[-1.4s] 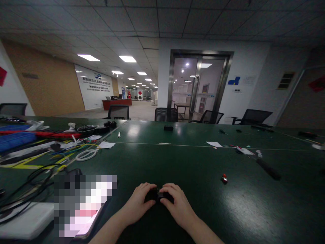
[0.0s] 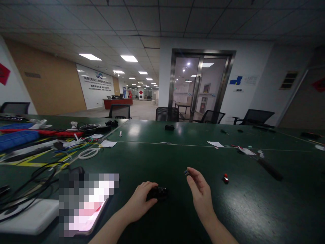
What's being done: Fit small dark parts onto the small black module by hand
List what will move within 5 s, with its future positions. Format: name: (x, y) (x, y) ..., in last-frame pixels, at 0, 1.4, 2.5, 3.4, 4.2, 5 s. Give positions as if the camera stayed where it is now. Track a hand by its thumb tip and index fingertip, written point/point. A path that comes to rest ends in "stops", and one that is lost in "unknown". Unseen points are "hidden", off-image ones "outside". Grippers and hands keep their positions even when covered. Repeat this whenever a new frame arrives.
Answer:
small dark part: (186, 173) (186, 172) (166, 187) (161, 191) stops
right hand: (188, 176)/(187, 169) (187, 176)/(188, 168) (169, 191)/(166, 183) (164, 198)/(161, 188) (166, 201)/(163, 185) (166, 200)/(164, 183)

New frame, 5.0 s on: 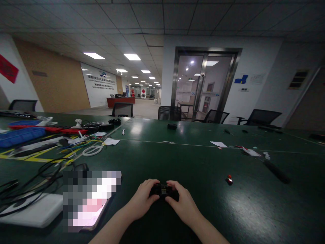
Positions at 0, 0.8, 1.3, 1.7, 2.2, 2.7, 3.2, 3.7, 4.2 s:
small dark part: (164, 190) (164, 191) (164, 190) (163, 190) (164, 191) (164, 192) (165, 192) (167, 189) (176, 180)
right hand: (168, 199)/(166, 183) (169, 198)/(166, 186) (169, 198)/(165, 186) (168, 197)/(165, 186) (169, 197)/(164, 187) (167, 200)/(164, 191) (168, 199)/(164, 193) (169, 194)/(166, 187) (177, 185)/(175, 178)

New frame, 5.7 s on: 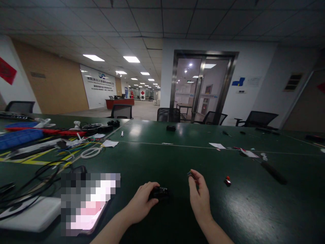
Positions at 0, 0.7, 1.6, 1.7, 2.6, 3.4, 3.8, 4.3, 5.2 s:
small dark part: (190, 174) (191, 174) (170, 186) (164, 192) (163, 195) stops
right hand: (191, 176)/(191, 170) (192, 177)/(192, 171) (172, 190)/(169, 182) (168, 196)/(164, 188) (167, 200)/(162, 193) (166, 202)/(162, 195) (166, 202)/(162, 196) (166, 202)/(163, 195) (167, 203)/(163, 190)

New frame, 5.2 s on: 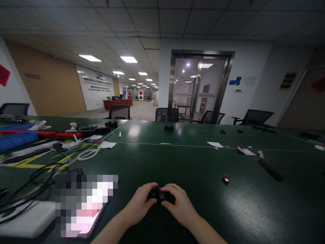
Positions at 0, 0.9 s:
right hand: (164, 203)/(161, 190) (166, 199)/(164, 184)

